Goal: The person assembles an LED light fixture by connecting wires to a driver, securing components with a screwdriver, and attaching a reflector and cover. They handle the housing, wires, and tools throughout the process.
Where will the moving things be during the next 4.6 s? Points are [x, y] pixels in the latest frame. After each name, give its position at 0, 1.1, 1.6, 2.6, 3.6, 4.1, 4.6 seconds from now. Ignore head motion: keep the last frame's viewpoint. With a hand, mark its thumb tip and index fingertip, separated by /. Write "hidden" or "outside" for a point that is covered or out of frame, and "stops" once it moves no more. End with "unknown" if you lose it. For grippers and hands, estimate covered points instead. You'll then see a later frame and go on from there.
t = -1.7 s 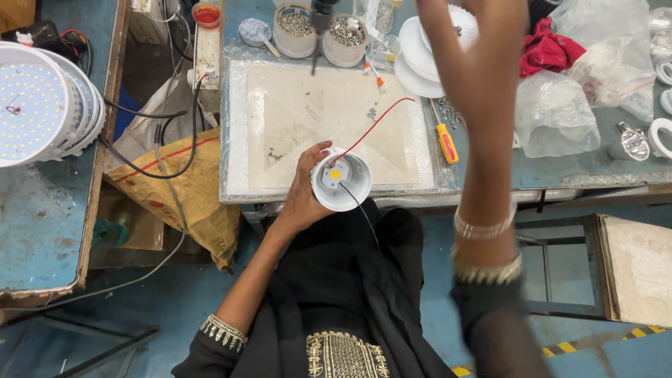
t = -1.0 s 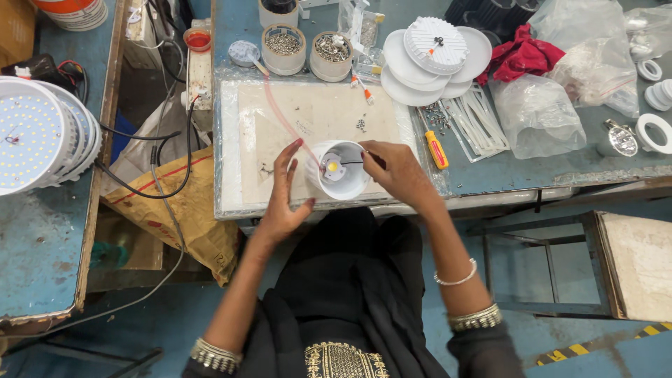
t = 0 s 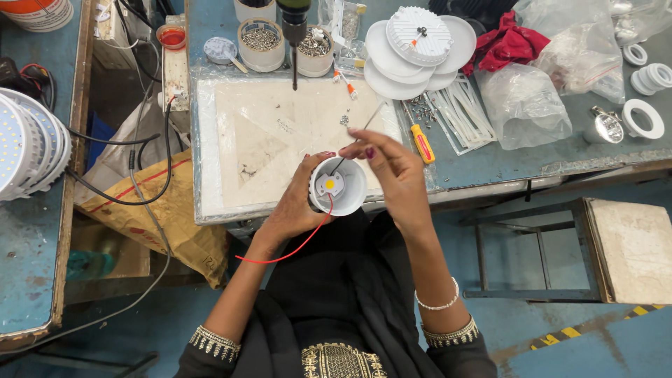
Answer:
white ribbed LED housing with red and black wires: [338, 186] [347, 195] [349, 188] [346, 186] [354, 186] [349, 185] [366, 193]
left hand: [335, 210]/[330, 156] [343, 214]/[343, 164] [348, 209]/[348, 158] [347, 218]/[356, 160] [349, 216]/[347, 161] [307, 194]/[324, 159] [318, 183]/[329, 178]
right hand: [369, 151]/[356, 131] [358, 193]/[358, 189] [348, 179]/[350, 173] [362, 179]/[371, 162] [383, 184]/[382, 165] [375, 179]/[363, 188] [398, 190]/[388, 179]

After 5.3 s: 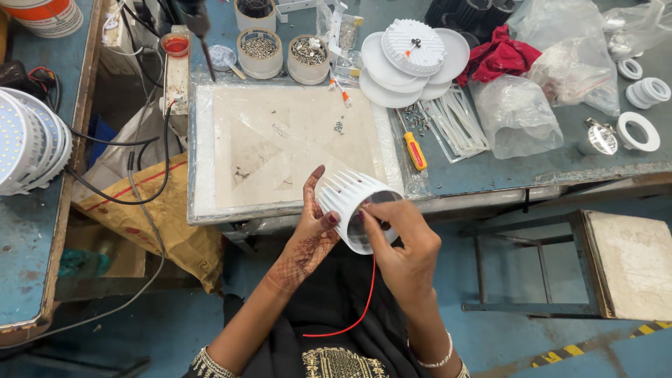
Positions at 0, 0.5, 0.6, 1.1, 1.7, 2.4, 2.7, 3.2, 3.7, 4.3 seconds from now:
white ribbed LED housing with red and black wires: [357, 209] [361, 210] [362, 211] [356, 210] [374, 232] [377, 230] [347, 197] [332, 191] [351, 201] [354, 209]
left hand: [330, 213]/[321, 167] [354, 235]/[305, 162] [355, 231]/[306, 159] [316, 190]/[340, 169] [298, 150]/[306, 131] [276, 162]/[253, 139] [301, 181]/[313, 160] [294, 182]/[302, 176] [314, 181]/[322, 172] [326, 189]/[328, 180]
right hand: [364, 213]/[371, 204] [367, 224]/[371, 208] [364, 219]/[369, 201] [393, 227]/[397, 193] [338, 262]/[414, 203] [337, 257]/[413, 204] [318, 228]/[381, 176] [409, 206]/[413, 189] [373, 222]/[378, 221] [363, 212]/[371, 212]

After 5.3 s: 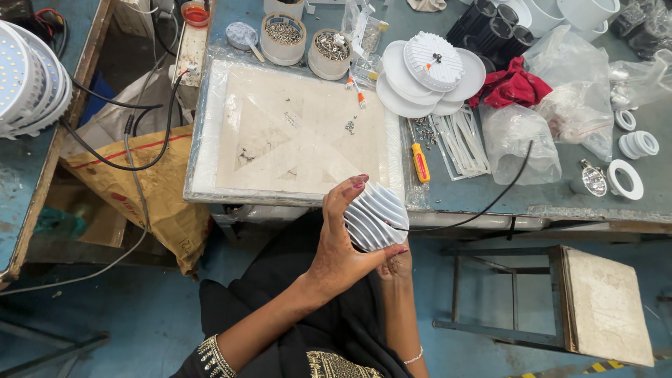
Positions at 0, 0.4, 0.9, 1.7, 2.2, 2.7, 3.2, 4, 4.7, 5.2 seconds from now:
white ribbed LED housing with red and black wires: [374, 216] [374, 220] [372, 218] [353, 201] [350, 198] [324, 200] [353, 215] [395, 216] [369, 222] [372, 231]
left hand: [403, 253]/[357, 185] [395, 256]/[363, 205] [387, 245]/[367, 208] [323, 180]/[329, 175] [305, 175]/[324, 168] [299, 183]/[313, 181] [304, 166]/[313, 173] [301, 173]/[285, 149] [363, 247]/[361, 182] [362, 256]/[361, 186]
right hand: [400, 228]/[386, 212] [388, 239]/[378, 228] [393, 218]/[378, 200] [362, 199]/[355, 186] [357, 199]/[355, 191] [367, 220]/[373, 188] [325, 251]/[405, 193] [351, 238]/[438, 215] [370, 241]/[372, 229] [375, 257]/[379, 245]

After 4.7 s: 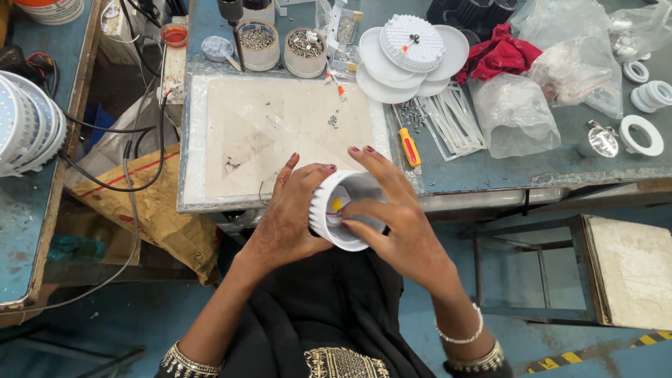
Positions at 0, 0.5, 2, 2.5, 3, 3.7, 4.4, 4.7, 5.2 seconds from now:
white ribbed LED housing with red and black wires: [346, 210] [347, 218] [351, 193] [335, 205] [314, 219] [307, 231] [337, 233] stops
left hand: [347, 235]/[330, 171] [346, 245]/[330, 175] [325, 230]/[317, 164] [336, 218]/[323, 172] [311, 228]/[309, 206] [299, 243]/[299, 214] [323, 230]/[324, 204] [319, 230]/[323, 205] [316, 231]/[321, 210]
right hand: [347, 228]/[348, 216] [350, 243]/[353, 230] [328, 206]/[388, 169] [320, 212]/[362, 193] [347, 241]/[351, 196] [338, 200]/[331, 193] [363, 185]/[353, 187] [359, 185]/[348, 191] [352, 192]/[341, 200]

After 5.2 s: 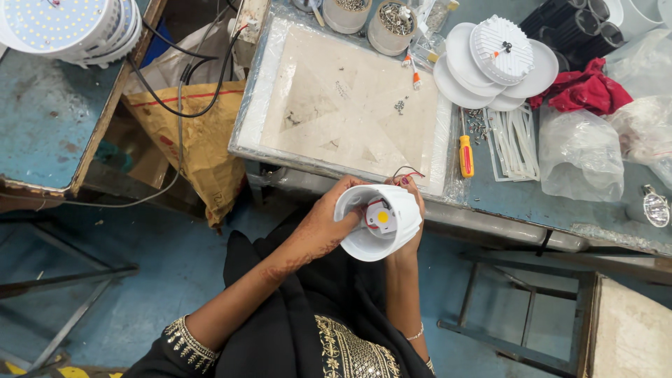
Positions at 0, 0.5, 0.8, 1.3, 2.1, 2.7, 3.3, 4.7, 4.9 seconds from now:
white ribbed LED housing with red and black wires: [378, 222] [385, 221] [388, 228] [371, 235] [350, 208] [343, 127] [325, 131] [363, 134] [363, 133]
shiny silver reflector cup: [653, 210] [653, 210] [653, 210] [653, 210] [653, 210] [653, 210] [663, 206] [367, 129] [368, 128]
left hand: [361, 211]/[370, 193] [368, 226]/[378, 191] [371, 232]/[377, 197] [368, 219]/[369, 201] [342, 193]/[349, 169] [330, 111]/[339, 113] [330, 141]/[324, 103] [361, 166]/[354, 102] [362, 165]/[354, 100]
right hand: [404, 184]/[390, 188] [403, 188]/[391, 191] [402, 189]/[391, 192] [408, 184]/[397, 190] [410, 154]/[407, 152] [405, 151]/[405, 151] [652, 191]/outside [349, 154]/[370, 97] [348, 154]/[370, 96]

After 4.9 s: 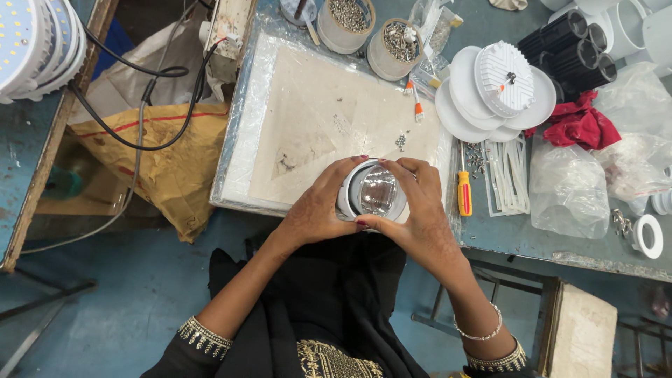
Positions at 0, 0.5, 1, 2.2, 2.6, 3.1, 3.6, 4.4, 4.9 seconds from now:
shiny silver reflector cup: [378, 191] [376, 197] [398, 192] [375, 196] [373, 195] [378, 194] [449, 157] [435, 153] [435, 153]
left hand: [369, 226]/[362, 156] [365, 227]/[363, 159] [367, 227]/[363, 160] [370, 226]/[365, 159] [370, 229]/[364, 160] [370, 229]/[364, 159] [371, 228]/[364, 159] [375, 223]/[358, 177] [374, 223]/[359, 180]
right hand: [358, 225]/[384, 161] [364, 233]/[379, 167] [380, 224]/[403, 160] [380, 227]/[372, 165] [380, 225]/[378, 163] [387, 226]/[387, 158] [447, 184]/[465, 133] [373, 215]/[369, 200] [369, 219]/[365, 196]

